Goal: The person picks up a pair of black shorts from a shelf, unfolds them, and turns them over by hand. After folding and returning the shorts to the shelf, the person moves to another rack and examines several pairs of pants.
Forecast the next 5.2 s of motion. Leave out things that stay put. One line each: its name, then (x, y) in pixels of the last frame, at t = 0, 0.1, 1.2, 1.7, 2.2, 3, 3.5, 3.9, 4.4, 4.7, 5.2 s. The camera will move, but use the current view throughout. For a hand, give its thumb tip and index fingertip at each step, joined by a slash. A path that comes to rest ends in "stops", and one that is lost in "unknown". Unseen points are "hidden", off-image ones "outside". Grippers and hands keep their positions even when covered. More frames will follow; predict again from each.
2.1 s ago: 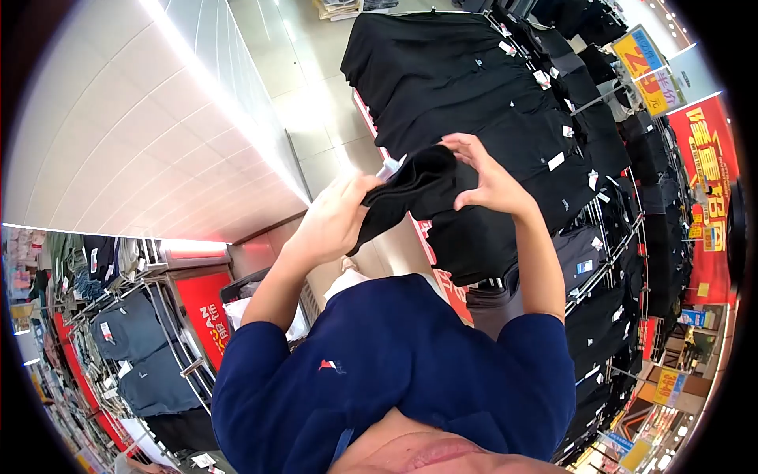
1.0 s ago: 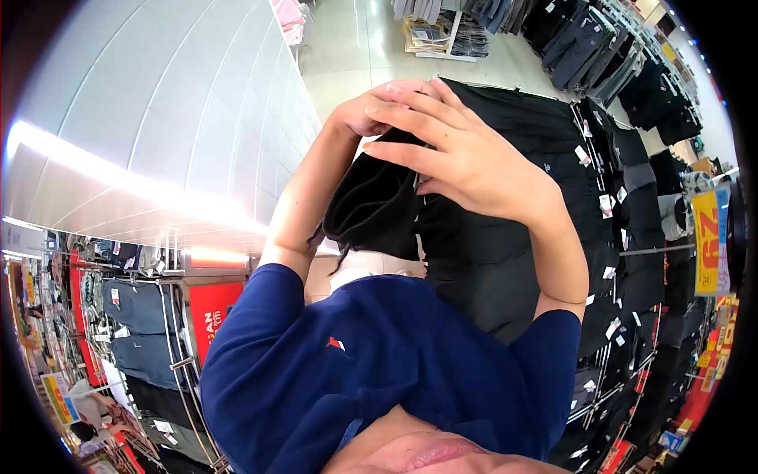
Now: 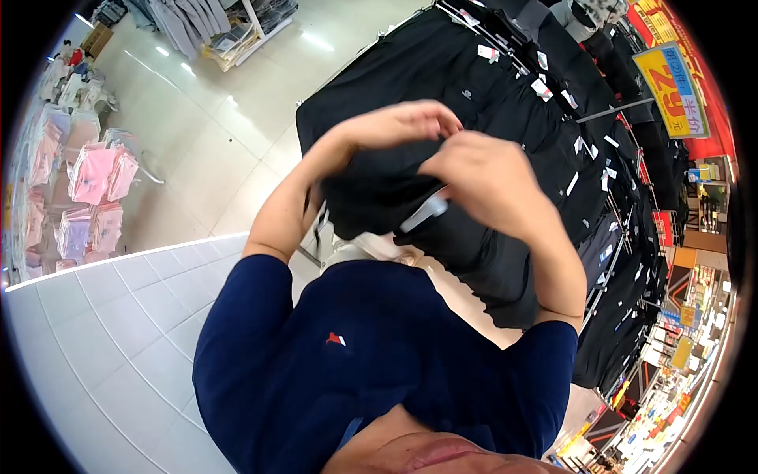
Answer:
black pants with blue tag: (379, 196) (402, 169) (494, 239) (502, 247) (481, 215) (454, 185) (435, 116) (429, 119) (437, 111) (430, 121) (438, 118)
left hand: (432, 128)/(453, 130) (390, 95)/(411, 105) (413, 222)/(425, 217) (417, 233)/(430, 227) (379, 176)/(388, 170) (369, 149)/(376, 141) (406, 66)/(408, 59) (416, 80)/(411, 71) (425, 82)/(420, 64) (414, 89)/(414, 67) (423, 105)/(429, 86)
right hand: (449, 193)/(436, 172) (491, 181)/(483, 151) (592, 302)/(596, 275) (596, 313)/(603, 288) (602, 265)/(611, 238) (635, 182)/(644, 155) (567, 22)/(566, 18) (519, 52)/(521, 48) (510, 53)/(512, 42) (487, 74)/(490, 54) (469, 137)/(472, 113)

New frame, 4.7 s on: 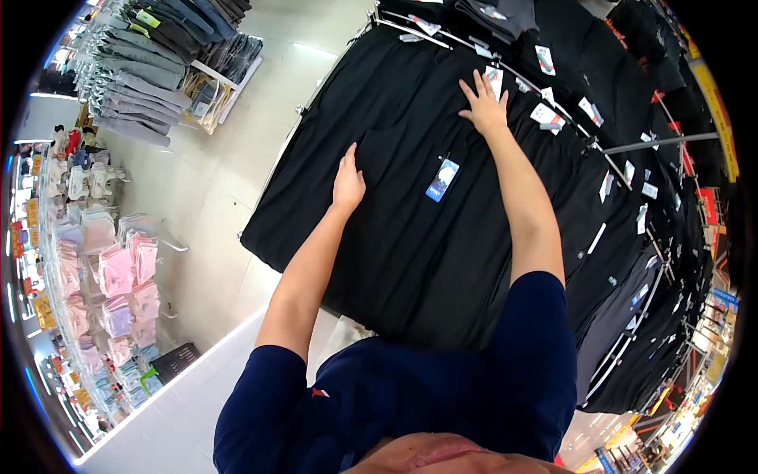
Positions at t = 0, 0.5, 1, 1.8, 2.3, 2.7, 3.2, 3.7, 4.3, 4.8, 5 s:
left hand: (362, 172)/(353, 143) (378, 189)/(381, 160) (359, 250)/(371, 223) (342, 319)/(362, 293) (357, 320)/(379, 308) stops
right hand: (462, 112)/(461, 80) (446, 216)/(446, 183) (381, 286)/(386, 264) (358, 335)/(373, 312) (421, 386)/(428, 377) (413, 395)/(416, 388) (417, 398)/(420, 391) (406, 398)/(409, 391) (408, 396)/(411, 390) stops

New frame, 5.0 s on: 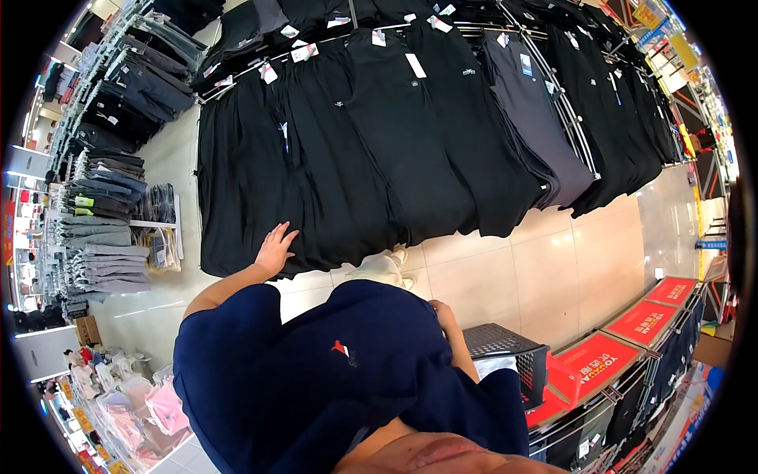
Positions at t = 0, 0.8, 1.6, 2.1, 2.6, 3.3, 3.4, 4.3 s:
right hand: (425, 308)/(425, 303) (430, 312)/(428, 307) (427, 307)/(426, 302) (427, 300)/(425, 295) (432, 227)/(427, 224) (414, 195)/(411, 192) stops

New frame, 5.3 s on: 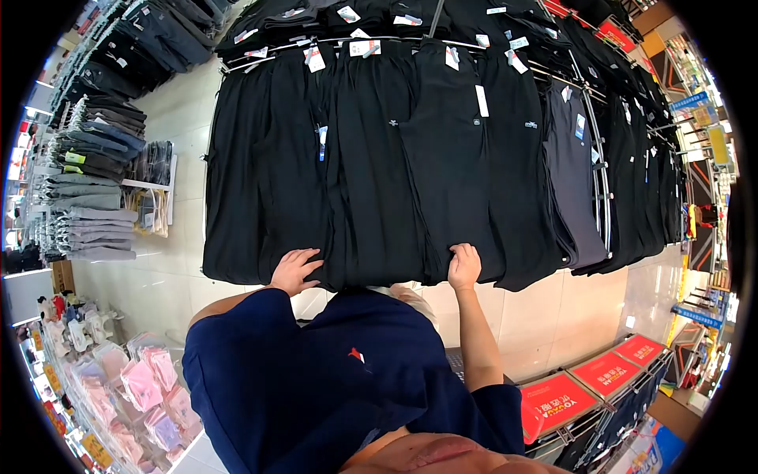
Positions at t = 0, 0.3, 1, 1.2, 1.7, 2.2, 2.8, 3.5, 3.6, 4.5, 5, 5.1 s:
left hand: (316, 283)/(321, 263) (315, 283)/(321, 263) (315, 281)/(322, 262) (315, 282)/(321, 262) (316, 282)/(322, 262) (315, 282)/(322, 263) (315, 282)/(322, 262) (316, 282)/(321, 262) (316, 282)/(321, 262) (361, 270)/(353, 249) (367, 257)/(363, 250) (368, 243)/(364, 234)

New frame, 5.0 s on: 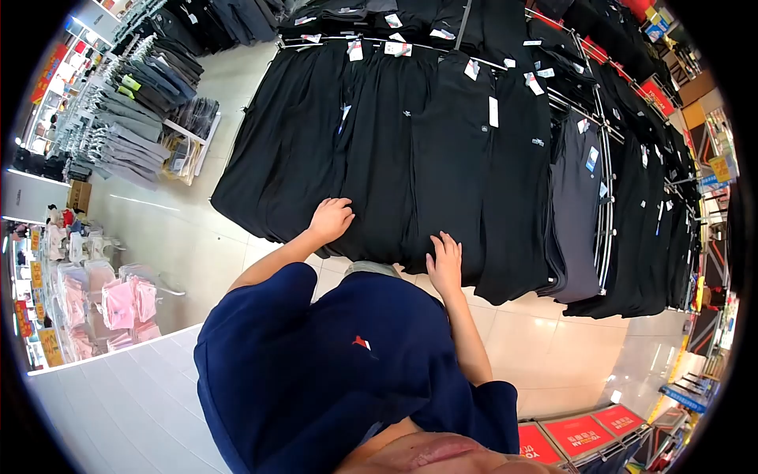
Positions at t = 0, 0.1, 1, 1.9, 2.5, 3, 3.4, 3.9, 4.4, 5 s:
left hand: (352, 216)/(351, 211) (356, 203)/(356, 195) (390, 95)/(391, 75) (391, 88)/(391, 70) (347, 207)/(355, 187) (334, 215)/(343, 200) (335, 208)/(341, 197) (326, 197)/(337, 190) (393, 260)/(409, 246) (477, 287)/(500, 272)
right hand: (430, 254)/(434, 237) (428, 249)/(432, 232) (406, 122)/(403, 100) (405, 141)/(398, 122) (391, 223)/(396, 205) (394, 227)/(402, 211) (388, 233)/(393, 216) (389, 240)/(392, 222) (438, 265)/(444, 250) (475, 317)/(488, 303)

